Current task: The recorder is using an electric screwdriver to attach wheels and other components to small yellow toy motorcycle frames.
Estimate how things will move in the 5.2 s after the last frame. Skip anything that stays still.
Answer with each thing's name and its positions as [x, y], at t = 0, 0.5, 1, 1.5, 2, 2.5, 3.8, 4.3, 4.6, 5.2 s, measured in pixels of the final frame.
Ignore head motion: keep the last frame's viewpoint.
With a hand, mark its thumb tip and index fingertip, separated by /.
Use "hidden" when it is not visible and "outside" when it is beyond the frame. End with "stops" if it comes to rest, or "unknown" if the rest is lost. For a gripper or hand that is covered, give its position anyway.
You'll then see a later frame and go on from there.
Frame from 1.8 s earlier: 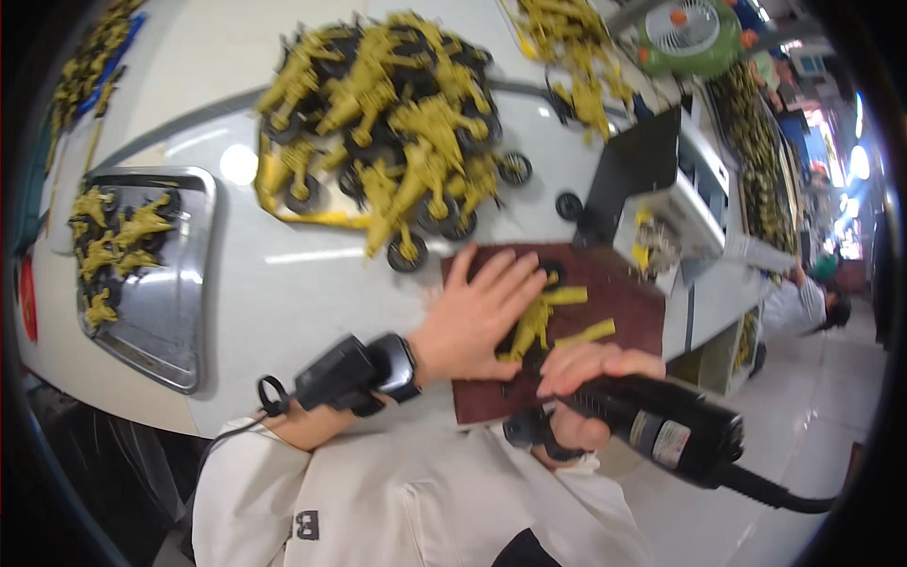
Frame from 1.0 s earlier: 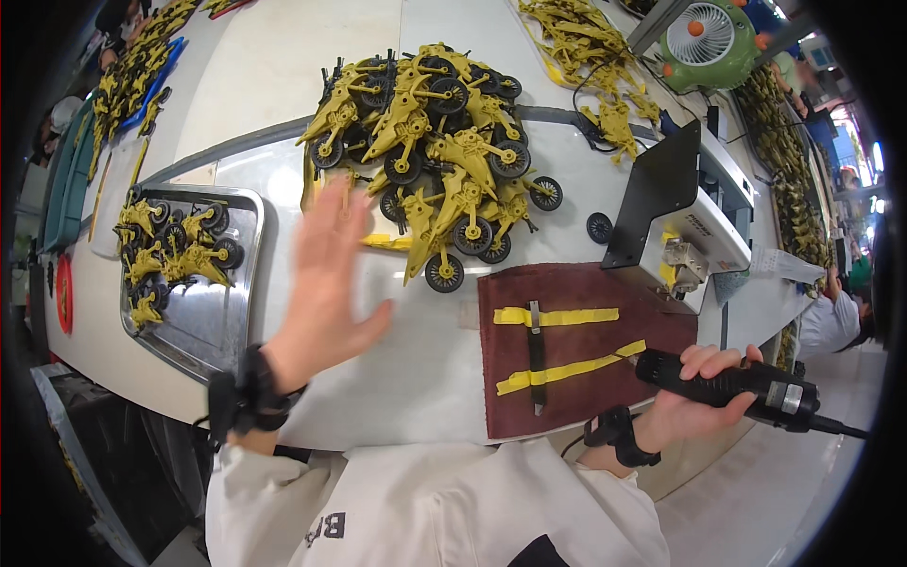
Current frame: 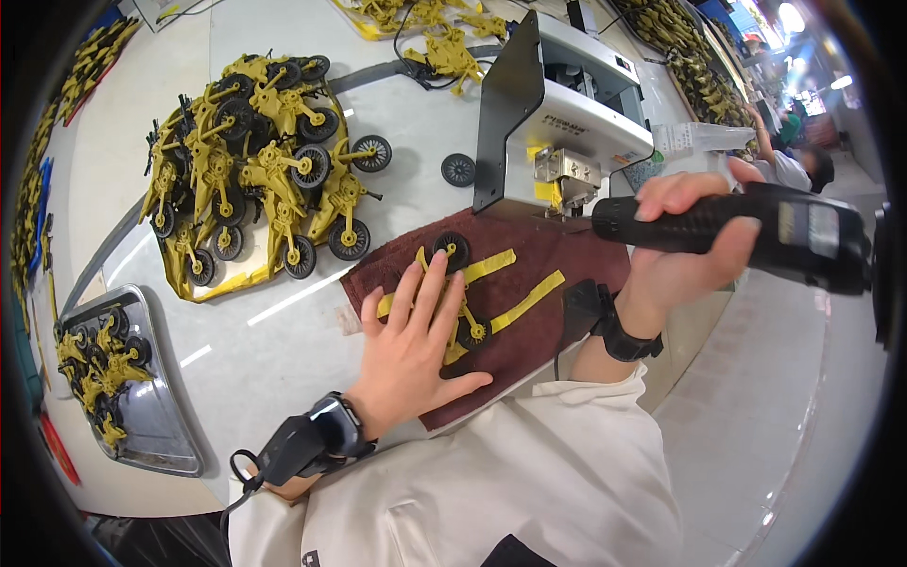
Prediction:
black electric screwdriver: [737, 230] [713, 248] [637, 311] [607, 279] [718, 217] [641, 325] [714, 174] [613, 237] [639, 232] [679, 257]
yellow toy motorcycle: [442, 301] [450, 306] [462, 299] [461, 300] [457, 300] [458, 300] [457, 303] [457, 302] [456, 304] [460, 311]
left hand: [467, 354]/[462, 280] [461, 360]/[457, 275] [461, 352]/[450, 265] [462, 349]/[452, 256] [461, 350]/[447, 260] [461, 348]/[442, 248] [460, 348]/[444, 260] [461, 346]/[447, 263] [459, 350]/[454, 266] [464, 269]/[450, 242]
right hand: [757, 233]/[731, 154] [750, 264]/[699, 165] [672, 382]/[631, 212] [577, 328]/[562, 210] [788, 215]/[764, 146] [664, 412]/[673, 213] [732, 148]/[700, 114] [633, 256]/[609, 141] [711, 260]/[646, 145] [759, 286]/[722, 205]

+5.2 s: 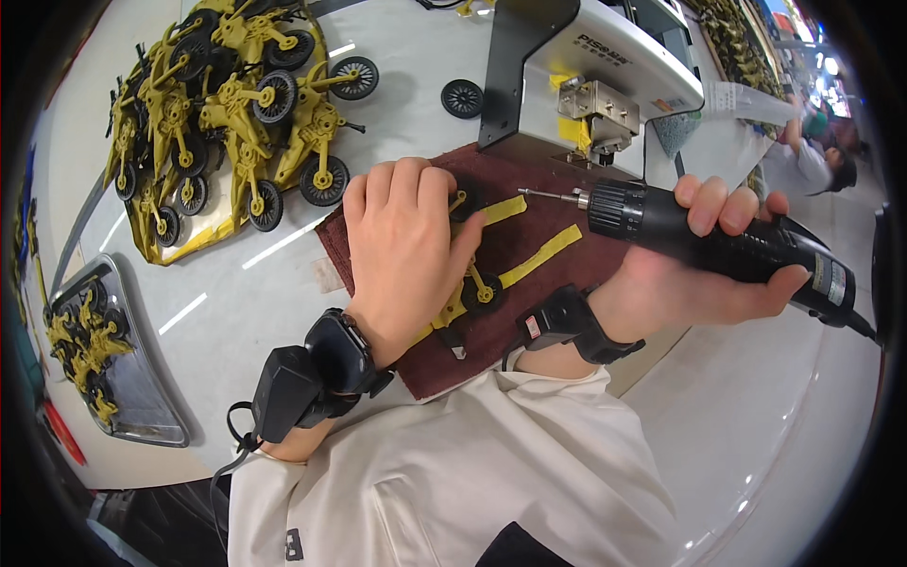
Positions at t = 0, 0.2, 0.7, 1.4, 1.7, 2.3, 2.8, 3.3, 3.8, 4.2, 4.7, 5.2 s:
black electric screwdriver: [723, 241] [716, 238] [699, 229] [686, 210] [676, 207] [670, 201] [613, 162] [768, 275] [753, 341] [668, 399] [657, 382] [648, 365]
left hand: [464, 219]/[448, 187] [459, 216]/[450, 198] [454, 217]/[456, 205] [474, 276]/[465, 215] [467, 262]/[461, 211] [465, 259]/[460, 213] [467, 260]/[460, 213] [470, 259]/[462, 208] [448, 325]/[435, 211] [448, 319]/[433, 210] unknown
right hand: [804, 300]/[779, 193] [796, 284]/[766, 194] [790, 273]/[757, 168] [779, 240]/[730, 135] [774, 243]/[719, 115] [761, 263]/[681, 87] [623, 188]/[574, 57] [858, 355]/[833, 155] [749, 453]/[793, 217] [653, 490]/[732, 305] [628, 449]/[701, 281] [597, 438]/[626, 280]

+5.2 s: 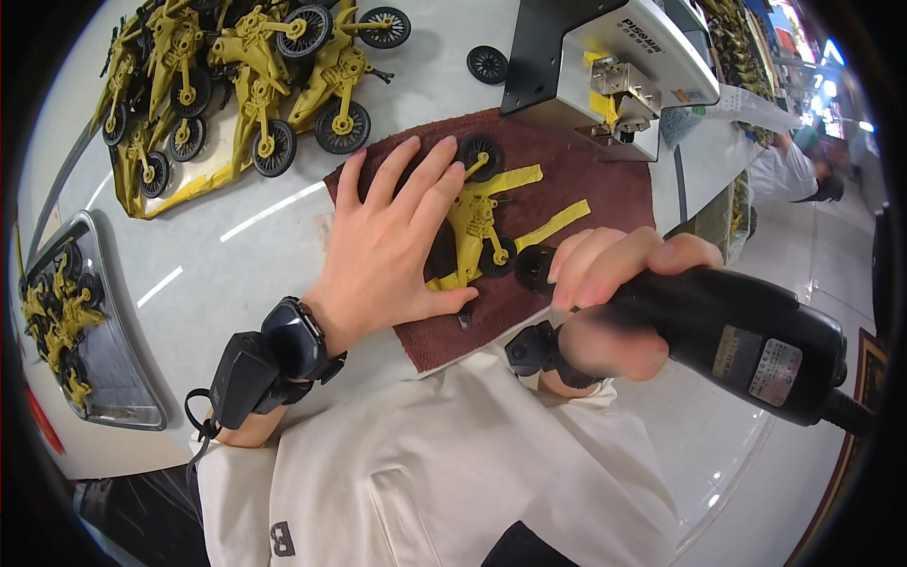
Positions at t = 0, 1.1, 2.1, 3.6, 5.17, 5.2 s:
black electric screwdriver: [694, 319] [666, 420] [742, 265] [809, 161] [801, 190] [797, 171]
yellow toy motorcycle: [472, 218] [468, 221] [102, 325] hidden hidden hidden
yellow toy motorcycle: [176, 45] [176, 45] [176, 45] [458, 223] [467, 224] [467, 225]
left hand: [458, 284]/[458, 173] [457, 286]/[453, 172] [150, 340]/[72, 318] [444, 274]/[472, 179] [462, 289]/[465, 180] [462, 289]/[465, 181]
right hand: [646, 395]/[670, 239] [577, 477]/[712, 356] [801, 299]/[791, 217] [815, 115]/[808, 93] [856, 237]/[841, 159] [853, 204]/[835, 136]

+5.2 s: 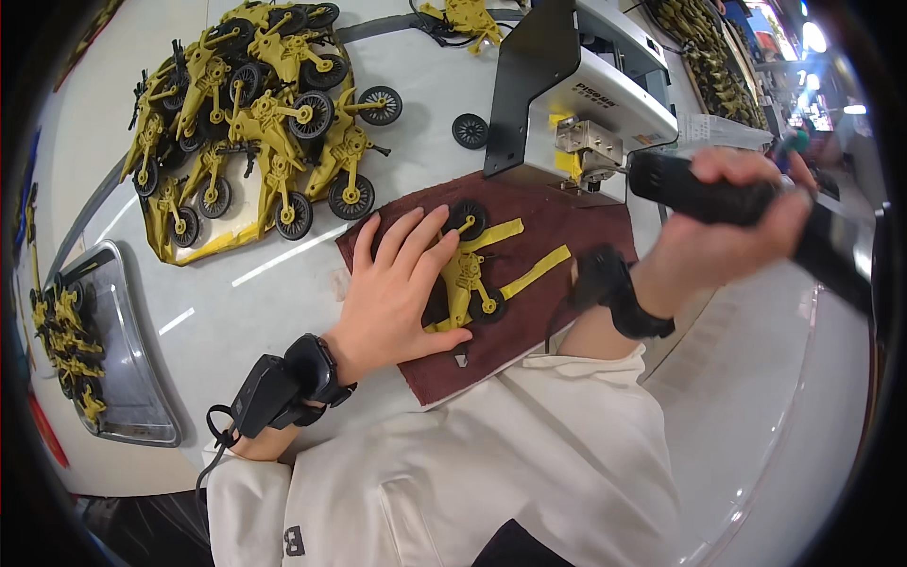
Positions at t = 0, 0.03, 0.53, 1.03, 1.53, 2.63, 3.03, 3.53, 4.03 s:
black electric screwdriver: [751, 210] [745, 193] [658, 322] [647, 343] [728, 200] [674, 234] [684, 261] [671, 311] [646, 299]
left hand: [459, 330]/[455, 237] [459, 330]/[455, 238] [459, 329]/[448, 216] [453, 324]/[449, 228] [464, 329]/[459, 230] [463, 328]/[458, 231] unknown
right hand: [810, 240]/[793, 168] [803, 211]/[786, 148] [659, 400]/[670, 197] [626, 420]/[659, 267] [761, 184]/[730, 139] [690, 242]/[659, 132] [682, 255]/[682, 193] [735, 363]/[721, 242] [728, 348]/[700, 218]

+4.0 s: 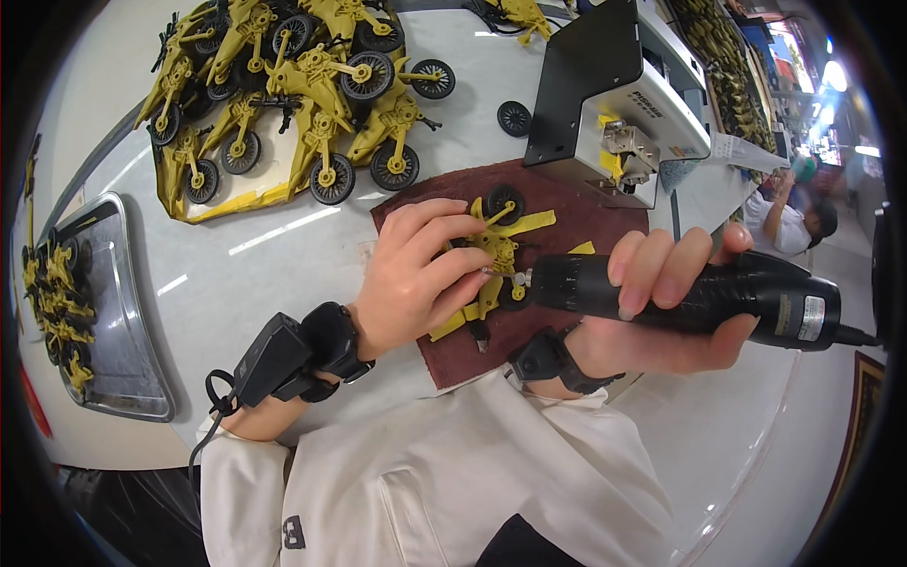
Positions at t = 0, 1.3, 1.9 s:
black electric screwdriver: [687, 295] [712, 229] [680, 171]
left hand: [470, 273]/[483, 259] [491, 303]/[488, 214] [493, 312]/[490, 212]
right hand: [753, 344]/[739, 229] [741, 230]/[716, 147] [620, 159]/[630, 112]

